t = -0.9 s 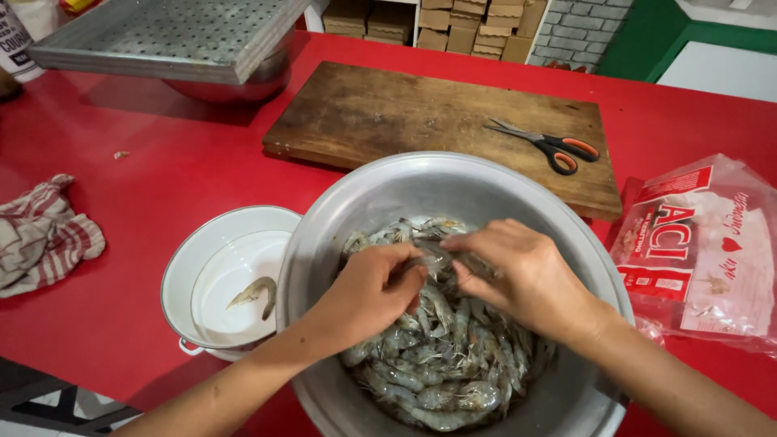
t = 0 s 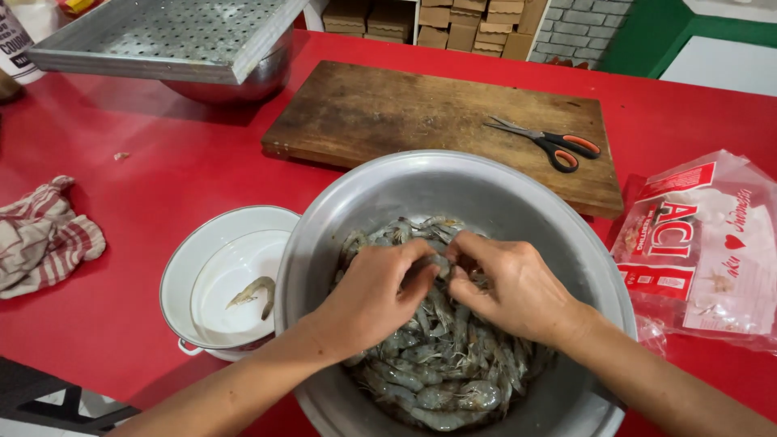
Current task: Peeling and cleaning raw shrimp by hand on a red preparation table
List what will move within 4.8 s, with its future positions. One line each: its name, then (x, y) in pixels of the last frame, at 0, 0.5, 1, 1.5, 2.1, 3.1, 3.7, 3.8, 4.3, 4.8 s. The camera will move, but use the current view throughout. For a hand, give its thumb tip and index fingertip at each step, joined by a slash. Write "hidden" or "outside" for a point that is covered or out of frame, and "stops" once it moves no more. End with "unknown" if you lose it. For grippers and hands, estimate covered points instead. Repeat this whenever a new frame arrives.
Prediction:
left hand: (439, 270)/(438, 270) (445, 274)/(439, 263) (440, 275)/(440, 259) (450, 278)/(440, 261) (447, 276)/(444, 259) (430, 291)/(431, 282) (439, 270)/(440, 281) (443, 269)/(444, 279) (432, 259)/(435, 266) (429, 257)/(435, 263)
right hand: (455, 277)/(456, 270) (450, 271)/(455, 262) (443, 277)/(446, 263) (452, 269)/(452, 265) (451, 278)/(448, 266) (446, 281)/(447, 273) (443, 271)/(449, 265) (446, 273)/(450, 266) (444, 267)/(445, 260) (456, 261)/(455, 255)

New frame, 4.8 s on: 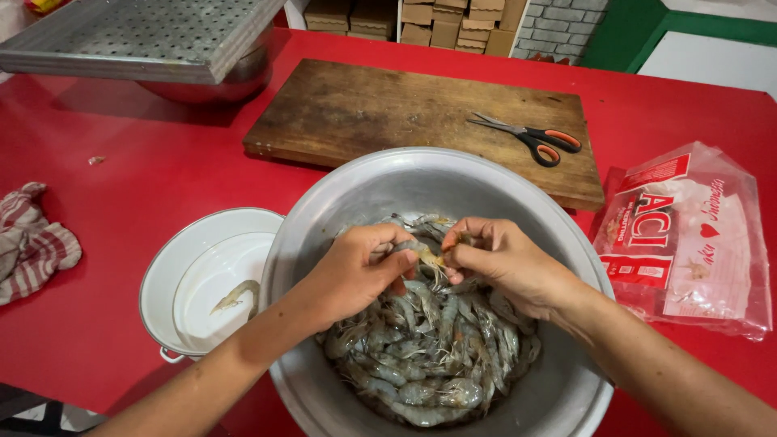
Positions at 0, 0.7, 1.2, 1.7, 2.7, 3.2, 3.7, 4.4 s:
raw grey shrimp: (416, 251) (408, 251) (400, 254) (406, 244) (415, 248) (408, 238) (383, 224) (416, 236)
left hand: (412, 256)/(418, 262) (409, 264)/(409, 292) (413, 261)/(412, 285) (415, 254)/(414, 277) (407, 243)/(401, 268) (398, 239)/(393, 256) (371, 223)/(370, 232) (402, 234)/(405, 255)
right hand: (439, 259)/(438, 253) (414, 262)/(415, 248) (416, 272)/(418, 252) (420, 271)/(422, 252) (427, 248)/(429, 242) (448, 231)/(444, 229) (434, 234)/(431, 240) (452, 227)/(436, 232)

